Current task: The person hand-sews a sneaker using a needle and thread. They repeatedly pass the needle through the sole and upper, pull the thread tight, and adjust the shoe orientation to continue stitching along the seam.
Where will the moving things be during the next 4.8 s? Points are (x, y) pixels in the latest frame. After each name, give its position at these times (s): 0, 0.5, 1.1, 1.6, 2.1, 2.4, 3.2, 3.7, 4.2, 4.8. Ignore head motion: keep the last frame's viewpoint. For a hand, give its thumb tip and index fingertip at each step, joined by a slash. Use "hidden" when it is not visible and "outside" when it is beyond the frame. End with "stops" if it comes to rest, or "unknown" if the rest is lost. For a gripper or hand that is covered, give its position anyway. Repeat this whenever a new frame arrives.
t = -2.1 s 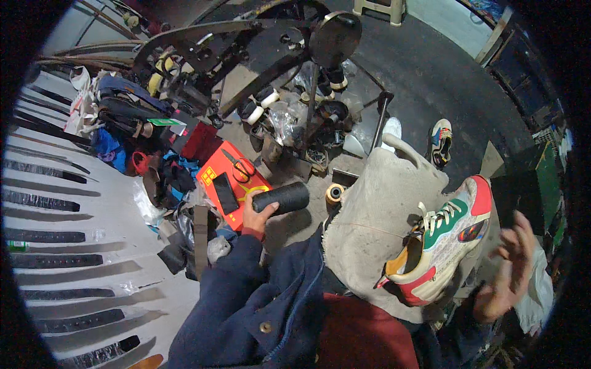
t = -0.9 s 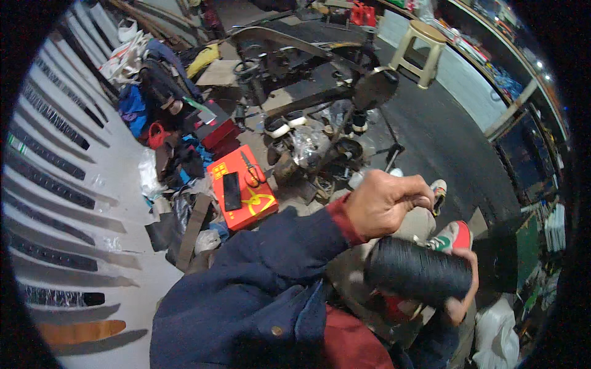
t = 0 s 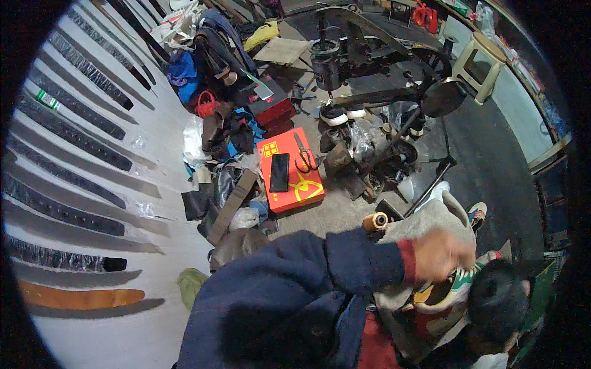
black thread spool: (497, 303) (463, 293) (479, 291) (483, 273) hidden hidden hidden hidden hidden hidden
left hand: (461, 265)/(466, 268) (458, 269)/(463, 267) (469, 259)/(482, 255) (449, 294)/(454, 292) (448, 258)/(450, 267) (380, 197)/(381, 204) (480, 278)/(499, 260) (467, 283)/(464, 283) (357, 134)/(357, 143) (492, 175)/(501, 154)
right hand: (503, 322)/(515, 286) (485, 306)/(490, 276) (496, 319)/(506, 286) (509, 304)/(512, 281) (525, 335)/(536, 292) unknown

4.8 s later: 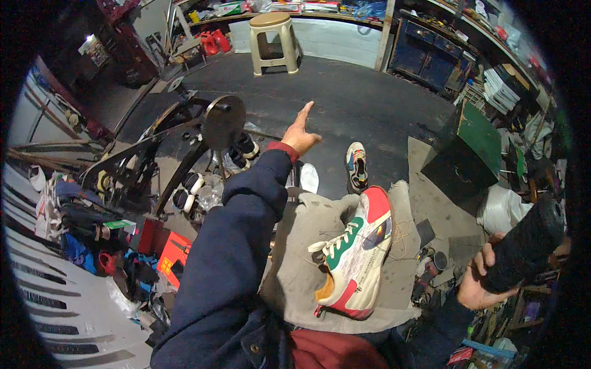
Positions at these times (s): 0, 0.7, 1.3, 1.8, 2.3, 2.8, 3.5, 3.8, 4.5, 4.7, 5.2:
black thread spool: (524, 247) (491, 230) (481, 226) (437, 242) (414, 270) (428, 263) (395, 279) (370, 288) (210, 269) (222, 291) (243, 309)
left hand: (316, 131)/(311, 106) (333, 134)/(335, 140) (351, 161)/(365, 138) (404, 273)/(415, 250) (379, 240)/(384, 240) (340, 219)/(354, 217) (368, 254)/(364, 252) (350, 278)/(351, 264) (219, 296)/(197, 250) (225, 307)/(212, 277) (243, 323)/(239, 296)
right hand: (520, 286)/(510, 232) (503, 257)/(472, 224) (494, 256)/(467, 228) (469, 268)/(447, 237) (430, 284)/(429, 246) (437, 278)/(439, 243) (426, 281)/(417, 239) (406, 294)/(401, 242) (407, 236)/(408, 203) (413, 233)/(410, 209) (410, 232)/(404, 216)

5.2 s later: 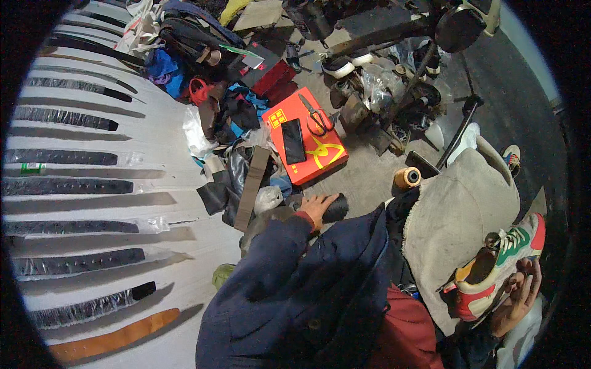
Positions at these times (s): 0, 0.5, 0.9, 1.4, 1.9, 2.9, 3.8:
black thread spool: (331, 209) (306, 200) (302, 200) (302, 199) hidden hidden hidden
white, red and green sneaker: (499, 268) (499, 268) (499, 268) (499, 268) (499, 268) (500, 254) (497, 253)
stitching awl needle: hidden hidden hidden hidden (500, 316) (490, 286) (498, 301)
left hand: (320, 222)/(337, 194) (295, 213)/(314, 189) (307, 213)/(314, 189) (356, 200)/(361, 189) (461, 264)/(458, 261) (487, 267)/(486, 254) (492, 240)/(488, 242)
right hand: (530, 280)/(533, 262) (528, 280)/(529, 265) (527, 279)/(526, 267) (528, 286)/(530, 275) (511, 311)/(514, 304) (490, 290)/(488, 283) (494, 312)/(505, 293)

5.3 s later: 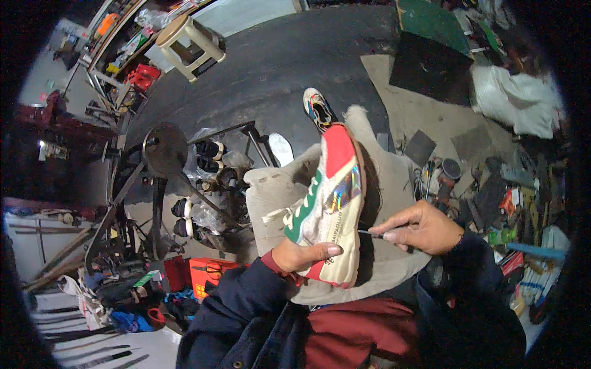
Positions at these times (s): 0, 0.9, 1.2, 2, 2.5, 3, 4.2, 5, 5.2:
white, red and green sneaker: (331, 210) (346, 194) (355, 191) (335, 198) (348, 199) (350, 197) (348, 193) (347, 196) (343, 195)
stitching awl needle: (371, 233) (386, 232) (374, 226) (386, 203) (389, 201) (388, 203) (386, 193) (417, 194) (429, 209)
left hand: (340, 252)/(337, 203) (358, 238)/(368, 218) (369, 240)/(376, 216) (344, 232)/(356, 202) (331, 226)/(329, 217) (293, 231)/(300, 236) (350, 207)/(354, 186) (349, 211)/(351, 191) (344, 209)/(347, 187)
right hand: (388, 240)/(374, 234) (389, 228)/(385, 227) (376, 227)/(372, 223) (390, 205)/(382, 201) (397, 205)/(391, 200) (392, 206)/(388, 200) (385, 209)/(387, 197) (408, 205)/(431, 204) (429, 213)/(433, 205)

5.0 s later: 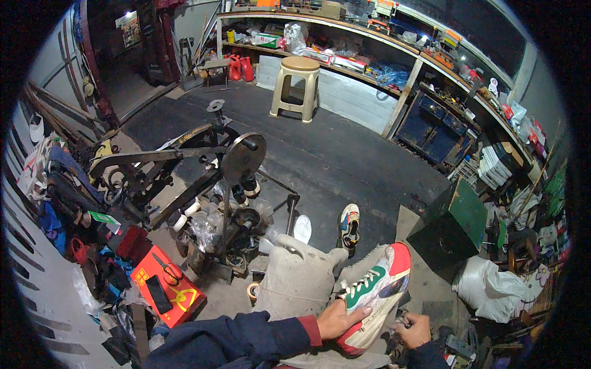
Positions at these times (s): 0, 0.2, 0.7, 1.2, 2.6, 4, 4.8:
white, red and green sneaker: (374, 299) (369, 297) (365, 296) (360, 298) (375, 290) (360, 293) (354, 293)
stitching awl needle: (402, 321) (410, 332) (408, 325) (384, 322) (384, 332) (376, 321) (365, 321)
tan sewing thread: (295, 296) (323, 304) (393, 317) hidden (359, 311) (352, 313) (330, 321)
left hand: (371, 309)/(371, 298) (366, 306)/(368, 294) (359, 304)/(362, 297) (314, 306)/(306, 315) (368, 307)/(369, 305) (214, 234)/(232, 244) (183, 236)/(189, 249)
right hand: (393, 326)/(407, 331) (412, 333)/(412, 331) (437, 334)/(425, 341) (362, 320)/(375, 321) (384, 333)/(383, 327) (354, 320)/(368, 327) (348, 320)/(362, 327)

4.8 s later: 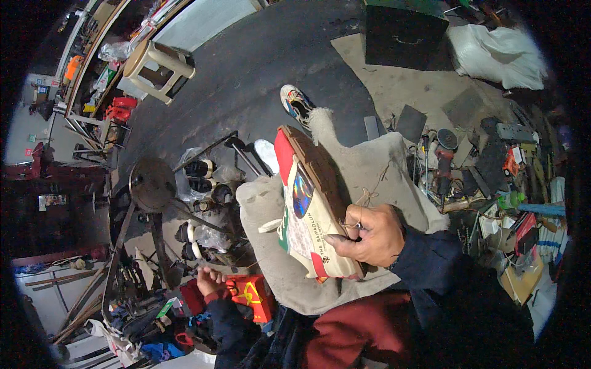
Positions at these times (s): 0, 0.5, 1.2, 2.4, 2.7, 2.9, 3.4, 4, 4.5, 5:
white, red and green sneaker: (312, 208) (317, 208) (321, 205) (321, 196) (319, 193) (319, 190) (319, 185) (328, 195) (343, 195) (345, 193)
stitching awl needle: (356, 226) (366, 222) (445, 153) (368, 228) (361, 230) (358, 229) (350, 223) (371, 228) (386, 217) (386, 211)
tan sewing thread: (349, 223) (353, 226) (352, 216) (455, 189) hidden hidden hidden hidden hidden hidden
left hand: (196, 266)/(209, 269) (295, 279)/(285, 254) (330, 247)/(322, 210) (347, 246)/(331, 190) (341, 243)/(334, 191) (339, 243)/(333, 188) (338, 245)/(325, 184) (322, 267)/(330, 219) (319, 244)/(314, 229) (278, 263)/(290, 262)
right hand: (330, 242)/(357, 235) (340, 232)/(363, 230) (442, 176)/(438, 161) (393, 236)/(372, 230) (386, 232)/(367, 231) (380, 233)/(360, 229) (356, 234)/(354, 228) (373, 234)/(375, 227) (390, 219)/(387, 216) (391, 218)/(388, 213)

